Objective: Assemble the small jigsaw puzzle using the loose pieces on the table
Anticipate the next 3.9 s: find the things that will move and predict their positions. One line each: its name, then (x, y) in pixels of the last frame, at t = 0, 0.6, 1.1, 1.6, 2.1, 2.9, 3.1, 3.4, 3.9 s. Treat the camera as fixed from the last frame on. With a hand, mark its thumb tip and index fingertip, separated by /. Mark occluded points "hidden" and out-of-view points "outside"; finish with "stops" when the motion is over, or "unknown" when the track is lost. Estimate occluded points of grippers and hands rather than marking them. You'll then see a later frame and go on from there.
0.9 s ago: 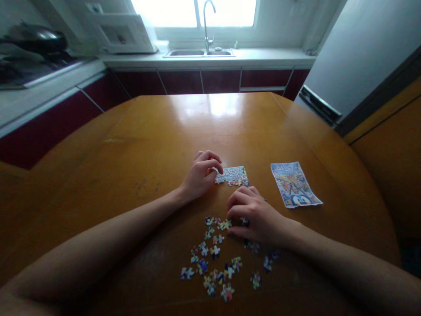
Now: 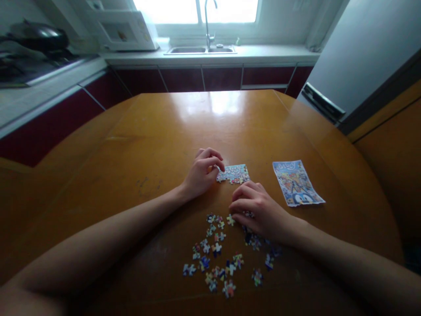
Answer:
pale yellow jigsaw piece: (231, 219) (230, 219) (234, 206) (235, 185) (227, 181) stops
right hand: (232, 215)/(231, 216) (233, 222)/(234, 222) (236, 208)/(237, 210) (239, 188)/(238, 188) (230, 182)/(230, 181) (230, 183)/(230, 185) (230, 183)/(230, 183) (234, 184)/(228, 185) (235, 183)/(226, 187)

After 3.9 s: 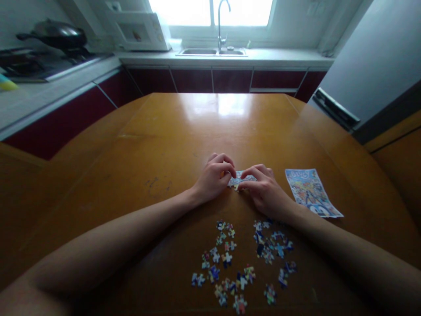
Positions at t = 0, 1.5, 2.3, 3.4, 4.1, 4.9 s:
green multicolored jigsaw piece: (221, 237) (221, 237) (221, 237) (221, 237) (221, 239) (232, 201)
right hand: (247, 188)/(238, 193) (245, 188)/(237, 190) (259, 174)/(249, 175) (233, 223)/(226, 226) (228, 239)/(229, 238) (237, 199)/(238, 202)

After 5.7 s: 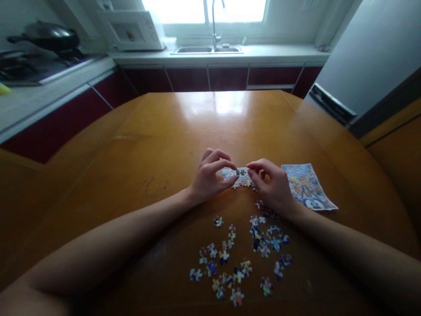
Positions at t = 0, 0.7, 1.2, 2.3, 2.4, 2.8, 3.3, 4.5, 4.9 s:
green multicolored jigsaw piece: (240, 172) (241, 172) (225, 181) (226, 186) (226, 186) (227, 185) (227, 186) (227, 179) (227, 179)
left hand: (239, 175)/(236, 172) (238, 177)/(238, 172) (225, 183)/(225, 181) (223, 189)/(226, 191) (223, 189)/(226, 191) (223, 188)/(226, 189) (217, 185)/(230, 185) (222, 185)/(231, 181) (223, 183)/(231, 180)
right hand: (249, 171)/(247, 171) (246, 176)/(242, 173) (246, 176)/(244, 179) (236, 189)/(227, 189) (236, 190)/(227, 189) (235, 189)/(229, 190) (252, 174)/(239, 173) (258, 177)/(244, 174) (257, 176)/(245, 175)

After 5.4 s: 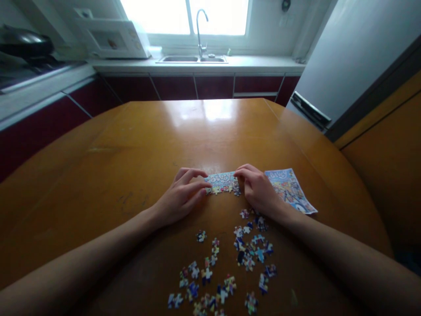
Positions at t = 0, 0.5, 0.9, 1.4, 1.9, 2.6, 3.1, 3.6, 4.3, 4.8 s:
right hand: (243, 178)/(233, 179) (246, 179)/(242, 186) stops

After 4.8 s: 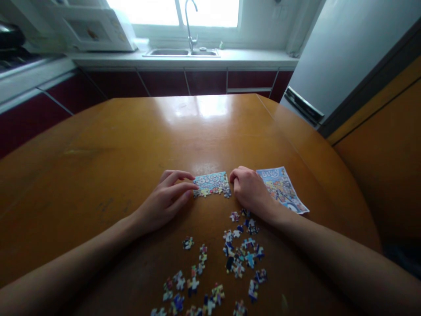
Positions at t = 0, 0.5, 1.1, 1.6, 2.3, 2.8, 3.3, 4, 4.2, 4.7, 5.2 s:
left hand: (189, 193)/(198, 191) (190, 193)/(198, 191) (190, 193)/(198, 191) (190, 193)/(199, 191) (194, 197)/(206, 186) (196, 201)/(209, 190) (195, 200)/(208, 187) (194, 197)/(203, 181) stops

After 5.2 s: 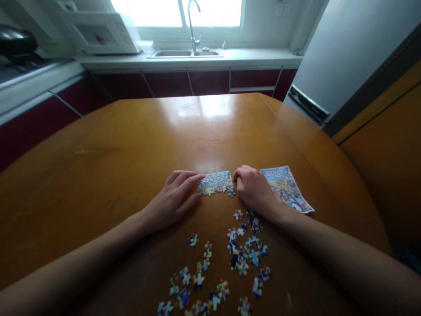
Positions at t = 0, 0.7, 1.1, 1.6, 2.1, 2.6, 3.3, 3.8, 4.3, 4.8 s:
dark multicolored jigsaw piece: hidden outside outside outside outside outside outside outside outside (218, 204)
left hand: (197, 194)/(205, 178) (186, 185)/(192, 176) (199, 199)/(205, 189) (186, 210)/(192, 201) (169, 208)/(178, 205) (185, 220)/(188, 217) (199, 294)/(192, 284) outside outside (216, 206)/(211, 204)
right hand: (239, 178)/(235, 185) (242, 180)/(235, 185) (245, 195)/(236, 198) (245, 208)/(242, 212) (243, 202)/(234, 206) (257, 188)/(245, 189) (261, 184)/(250, 185) (259, 187)/(246, 188) (234, 211)/(221, 214) (225, 208)/(221, 208)

